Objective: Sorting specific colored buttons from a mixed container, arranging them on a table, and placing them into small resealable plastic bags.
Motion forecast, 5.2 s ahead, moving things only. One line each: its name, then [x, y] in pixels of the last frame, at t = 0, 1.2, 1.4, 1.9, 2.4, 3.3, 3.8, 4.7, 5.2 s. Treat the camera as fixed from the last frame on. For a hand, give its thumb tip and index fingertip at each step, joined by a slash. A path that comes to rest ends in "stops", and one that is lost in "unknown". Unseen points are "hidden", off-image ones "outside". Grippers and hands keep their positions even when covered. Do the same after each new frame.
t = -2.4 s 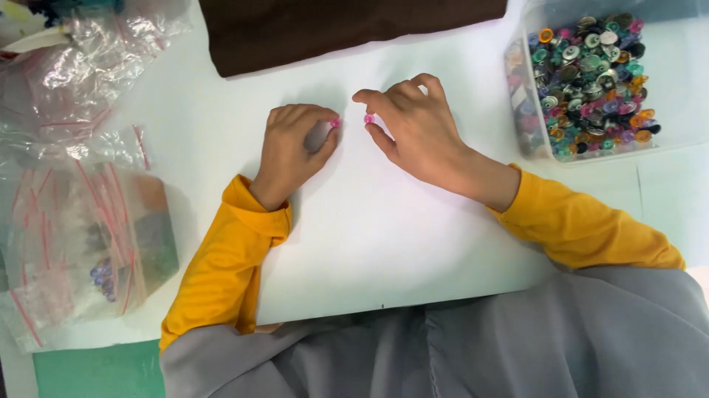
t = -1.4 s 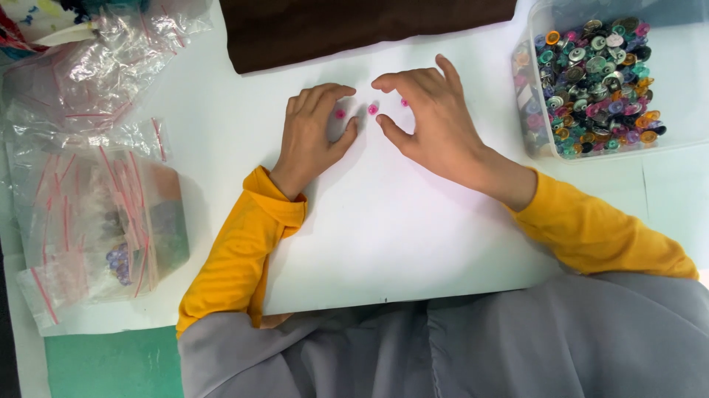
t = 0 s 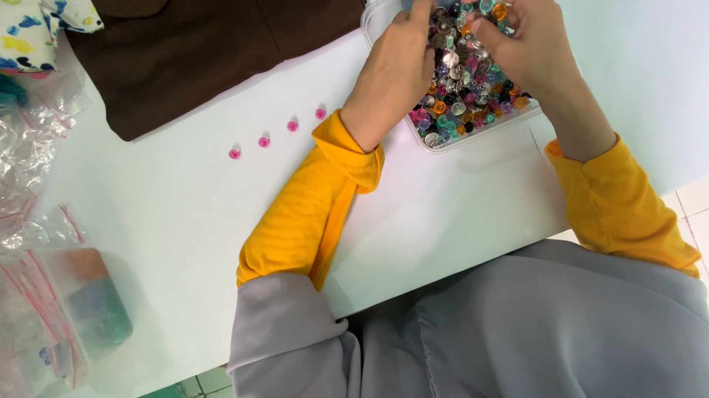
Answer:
pink button: hidden [427, 62] [380, 82] [299, 140] stops
pink button: hidden [464, 17] [427, 40] [331, 138] [323, 123] stops
pink button: hidden hidden hidden hidden hidden hidden [447, 55] [273, 158] [268, 150]
left hand: [419, 50]/outside [431, 77]/[443, 61] [376, 89]/[390, 68] [295, 146]/[296, 143] [287, 147]/[286, 145] [420, 91]/[426, 106] [396, 72]/[408, 71] [233, 184]/[235, 175] [230, 176]/[232, 164]
right hand: [471, 16]/outside [459, 21]/[456, 14] [423, 43]/[416, 29] [328, 140]/[328, 136] [322, 128]/[316, 113] [448, 93]/[454, 94] [461, 63]/[439, 49] [273, 160]/[271, 160] [265, 147]/[262, 146]

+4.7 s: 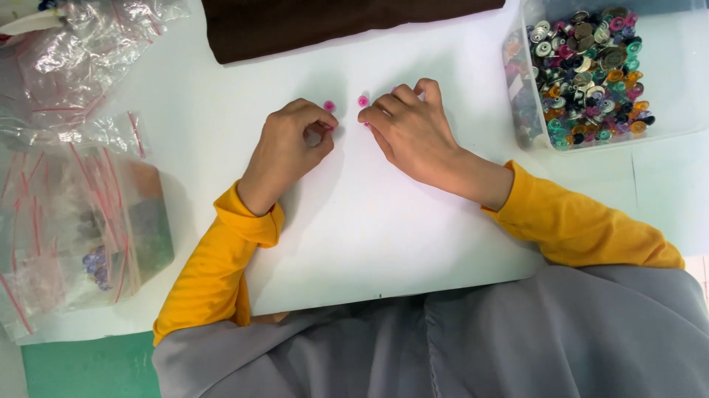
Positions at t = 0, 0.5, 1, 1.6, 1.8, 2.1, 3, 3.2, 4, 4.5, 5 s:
pink button: hidden hidden hidden hidden hidden hidden hidden hidden [614, 65] [291, 130] [288, 127]
pink button: hidden hidden hidden hidden hidden hidden hidden hidden [612, 61] [350, 98] [300, 110]
left hand: [327, 137]/[334, 127] [325, 127]/[333, 116] [398, 108]/[406, 91] [546, 108]/[578, 84] [538, 94]/[557, 81] [535, 72]/[550, 83] [557, 89]/[551, 110] [559, 100]/[571, 99] [595, 70]/[620, 55] [296, 136]/[287, 118] [299, 128]/[285, 128]
right hand: [372, 122]/[368, 122] [372, 107]/[368, 105] [472, 87]/[479, 71] [570, 136]/[574, 102] [561, 128]/[565, 96] [595, 80]/[586, 74] [617, 110]/[597, 96] [607, 115]/[606, 106] [620, 65]/[602, 60] [356, 105]/[347, 88] [307, 105]/[301, 110]

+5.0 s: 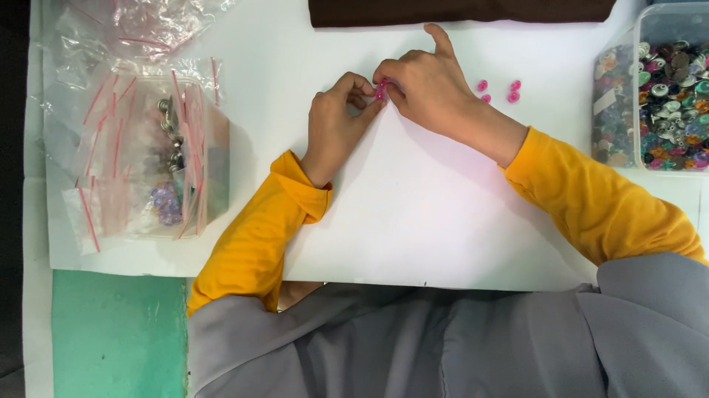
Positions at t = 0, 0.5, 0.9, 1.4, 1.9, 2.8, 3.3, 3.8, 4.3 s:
small clear zip bag with red seal: hidden hidden hidden [315, 64] [356, 66] [357, 91] [360, 87] [355, 96] [329, 80]
left hand: [383, 101]/[369, 97] [383, 110]/[371, 88] [251, 94]/[236, 59] [343, 104]/[350, 82] [372, 111]/[363, 106] [382, 99]/[340, 50] [382, 101]/[348, 47] [380, 102]/[346, 57] [355, 85]/[314, 35]
right hand: [391, 80]/[383, 85] [394, 74]/[380, 71] [326, 82]/[311, 79] [367, 33]/[355, 32] [378, 80]/[357, 61] [380, 66]/[363, 52] [372, 92]/[361, 70] [368, 88]/[359, 72] [381, 89]/[373, 69]

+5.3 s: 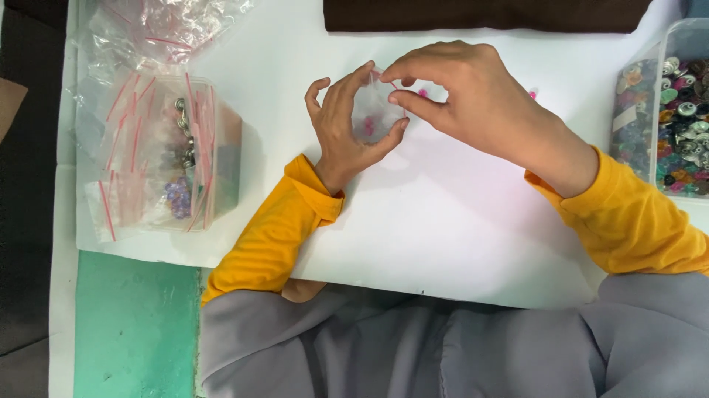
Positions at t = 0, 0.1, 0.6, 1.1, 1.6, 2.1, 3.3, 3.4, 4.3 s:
small clear zip bag with red seal: [376, 106] [372, 99] [360, 69] [380, 112] [370, 91] [383, 104] [380, 103] [381, 103] [395, 134]
pink button: [423, 94] [423, 95] [421, 99] [400, 78] hidden hidden hidden hidden hidden
pink button: [421, 104] [421, 104] [424, 104] [395, 80] hidden hidden hidden hidden hidden
pink button: [449, 108] [449, 108] [449, 108] [449, 108] [449, 108] [446, 68] hidden hidden hidden
pink button: [369, 128] [372, 124] [354, 112] [360, 142] hidden hidden hidden hidden hidden
pink button: [368, 121] [367, 117] [360, 109] [367, 140] hidden hidden hidden hidden hidden
left hand: [405, 115]/[370, 69] [399, 112]/[363, 62] [339, 46]/[386, 26] [372, 94]/[411, 93] [349, 63]/[406, 56] [374, 86]/[411, 86] [367, 85]/[414, 72] [368, 85]/[416, 71] [392, 120]/[427, 127]
right hand: [388, 97]/[384, 81] [397, 74]/[393, 72] [427, 99]/[430, 113] [390, 86]/[388, 75] [452, 94]/[445, 71] [448, 71]/[449, 76] [500, 123]/[487, 119] [494, 119]/[484, 117] [426, 116]/[415, 100]

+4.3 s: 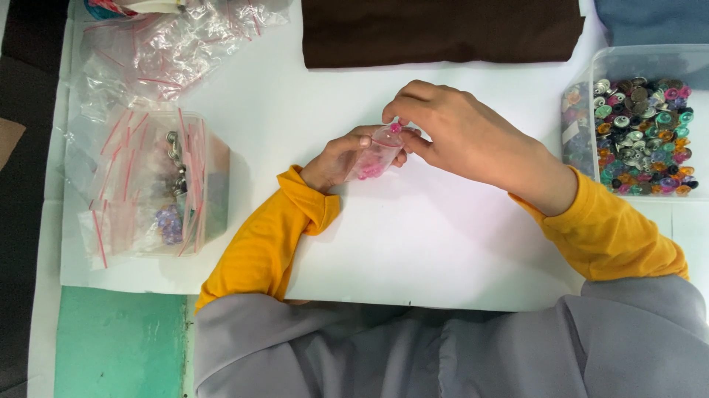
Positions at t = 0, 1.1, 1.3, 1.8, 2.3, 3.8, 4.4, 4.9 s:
small clear zip bag with red seal: [376, 154] [370, 135] [375, 140] [374, 134] [385, 111] [392, 93] [385, 92] [381, 91]
pink button: hidden [444, 101] [406, 105] hidden hidden hidden hidden hidden
pink button: hidden [447, 105] [402, 108] hidden hidden hidden hidden hidden
left hand: [371, 141]/[403, 146] [357, 115]/[402, 115] [364, 125]/[405, 124] [351, 113]/[398, 110] [364, 109]/[383, 78] [397, 133]/[393, 112] [396, 129]/[392, 114] [390, 128]/[386, 114]
right hand: [400, 136]/[390, 123] [454, 104]/[450, 102] [403, 113]/[400, 105] [394, 94]/[392, 65] [387, 126]/[385, 124] [406, 113]/[400, 109] stops

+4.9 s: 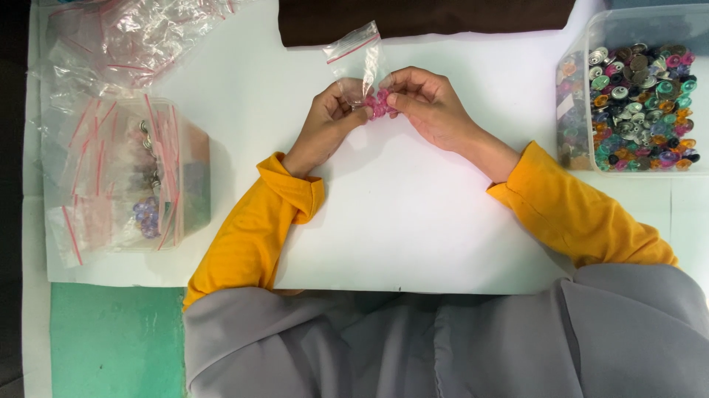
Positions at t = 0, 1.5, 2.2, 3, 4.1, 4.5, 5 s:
small clear zip bag with red seal: [361, 71] [365, 80] [378, 89] [376, 72] [375, 78] [377, 84] [383, 76]
left hand: [372, 110]/[368, 96] [384, 122]/[374, 90] [385, 123]/[378, 94] [376, 114]/[371, 95] [377, 107]/[371, 109] [377, 111]/[373, 109] [385, 124]/[377, 95]

